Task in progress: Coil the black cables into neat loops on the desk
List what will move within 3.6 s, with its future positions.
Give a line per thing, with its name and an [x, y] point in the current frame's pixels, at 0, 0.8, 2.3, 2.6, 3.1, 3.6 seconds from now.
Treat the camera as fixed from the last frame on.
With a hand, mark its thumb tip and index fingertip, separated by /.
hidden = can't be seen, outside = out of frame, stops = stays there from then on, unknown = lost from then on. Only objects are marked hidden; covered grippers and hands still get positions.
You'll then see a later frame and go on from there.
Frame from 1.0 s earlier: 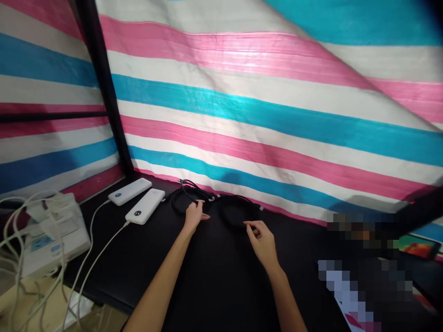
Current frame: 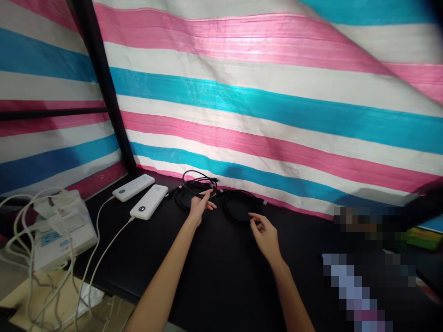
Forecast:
black cable with metal plugs: [199, 184] [211, 186] hidden [223, 197] [234, 197] [248, 191]
left hand: [210, 193]/[213, 190] [221, 198]/[214, 186] unknown
right hand: [252, 220]/[250, 214] [253, 220]/[249, 215] [253, 224]/[246, 220] [253, 224]/[246, 221] [254, 219]/[252, 210] [262, 213]/[263, 204]

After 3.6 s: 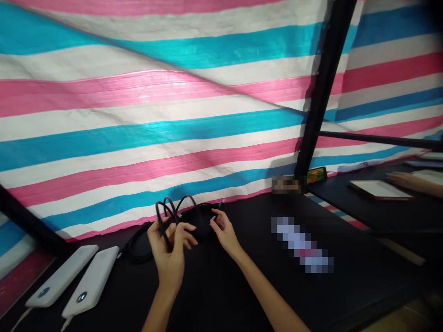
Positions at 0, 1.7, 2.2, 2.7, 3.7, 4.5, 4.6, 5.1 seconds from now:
black cable with metal plugs: [174, 216] [233, 259] [213, 246] [172, 221] [191, 241] [204, 217] [206, 220] [189, 225]
left hand: [182, 227]/[168, 220] [266, 327]/[254, 274] [213, 268]/[212, 245] [165, 235]/[166, 217] [179, 239]/[186, 232] [191, 234]/[186, 228] [198, 236]/[193, 232] [194, 238]/[199, 229]
right hand: [213, 220]/[212, 211] [223, 219]/[213, 232] [234, 212]/[227, 225] [211, 225]/[207, 235] [196, 243]/[198, 235] [221, 217]/[225, 235] [223, 216]/[225, 235] [205, 225]/[207, 247]

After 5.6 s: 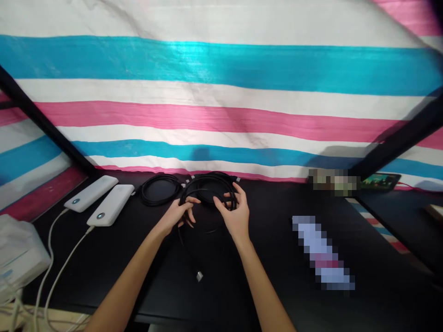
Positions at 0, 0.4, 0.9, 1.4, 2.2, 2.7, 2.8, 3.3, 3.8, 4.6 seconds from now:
black cable with metal plugs: [206, 198] [202, 213] [201, 219] [198, 222] [197, 232] [198, 234] [199, 235] [206, 220] [207, 211] [205, 206]
left hand: [193, 204]/[199, 202] [192, 205]/[197, 203] [194, 207]/[199, 203] [193, 208]/[199, 204] [195, 212]/[197, 217] [198, 214]/[201, 220] [198, 215]/[202, 221] [202, 205]/[201, 199] [195, 195]/[196, 204] [196, 200]/[196, 201]
right hand: [217, 199]/[234, 183] [213, 201]/[220, 190] [213, 202]/[214, 197] [205, 206]/[208, 196] [203, 210]/[204, 208] [205, 215]/[201, 204] [205, 215]/[204, 207] [214, 203]/[222, 201] [221, 196]/[232, 198] [225, 195]/[222, 202]

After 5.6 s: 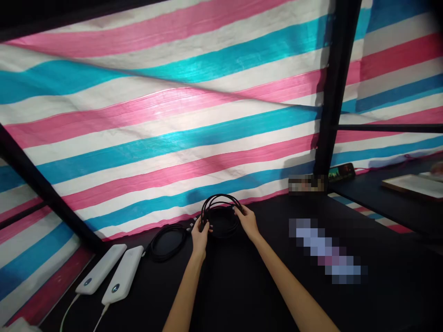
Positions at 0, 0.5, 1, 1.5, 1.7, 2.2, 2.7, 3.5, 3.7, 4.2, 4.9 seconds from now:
black cable with metal plugs: [221, 215] [218, 216] [217, 217] [216, 219] [217, 218] [216, 219] [214, 220] [216, 221] [217, 222] [217, 219] [219, 218]
left hand: [210, 221]/[204, 214] [204, 222]/[200, 216] [228, 232]/[224, 222] [228, 233]/[229, 229] [227, 233]/[231, 229] [228, 233]/[229, 228] [231, 234]/[228, 230] stops
right hand: [235, 207]/[233, 207] [230, 208]/[229, 207] [228, 211]/[228, 210] [228, 211]/[230, 206] [228, 214]/[230, 208] [230, 217]/[230, 211] [229, 216]/[228, 207] [232, 215]/[232, 211] [234, 215]/[230, 213] [231, 219]/[228, 213] [232, 214]/[231, 212]

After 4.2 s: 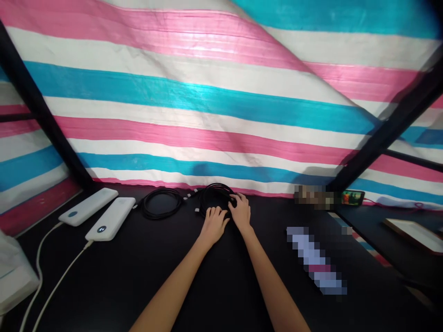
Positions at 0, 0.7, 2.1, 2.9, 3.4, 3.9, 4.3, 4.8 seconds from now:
black cable with metal plugs: [162, 203] [162, 203] [162, 203] [162, 203] [162, 203] [162, 203] [161, 203] [158, 193]
left hand: [228, 218]/[227, 212] [228, 217]/[228, 212] [222, 218]/[224, 209] [219, 218]/[222, 212] [219, 218]/[221, 212] [198, 200]/[197, 196] [179, 205]/[176, 203] [170, 192]/[168, 192]
right hand: [232, 202]/[230, 196] [236, 198]/[235, 196] [235, 199]/[236, 192] [231, 202]/[231, 200] [236, 199]/[236, 198] [240, 199]/[239, 196] [244, 200]/[241, 198] [244, 200]/[239, 200]

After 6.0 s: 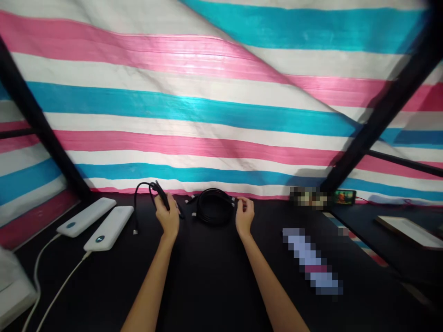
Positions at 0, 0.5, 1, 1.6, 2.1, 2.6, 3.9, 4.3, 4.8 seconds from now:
black cable with metal plugs: [159, 197] [161, 200] [183, 185] [194, 185] [180, 172] [207, 178] [214, 162] [202, 165] [201, 185]
left hand: [170, 195]/[169, 195] [175, 183]/[179, 185] [171, 160]/[168, 163] [191, 158]/[202, 182] [193, 167]/[193, 169] [193, 175]/[202, 169] [208, 177]/[206, 192] [192, 172]/[190, 172] [184, 182]/[192, 183]
right hand: [242, 201]/[238, 200] [193, 206]/[189, 204] [227, 162]/[220, 163] [205, 181]/[197, 181] [187, 198]/[184, 193] [212, 177]/[219, 159] [244, 168]/[240, 191] [222, 169]/[220, 190] [202, 183]/[208, 164]

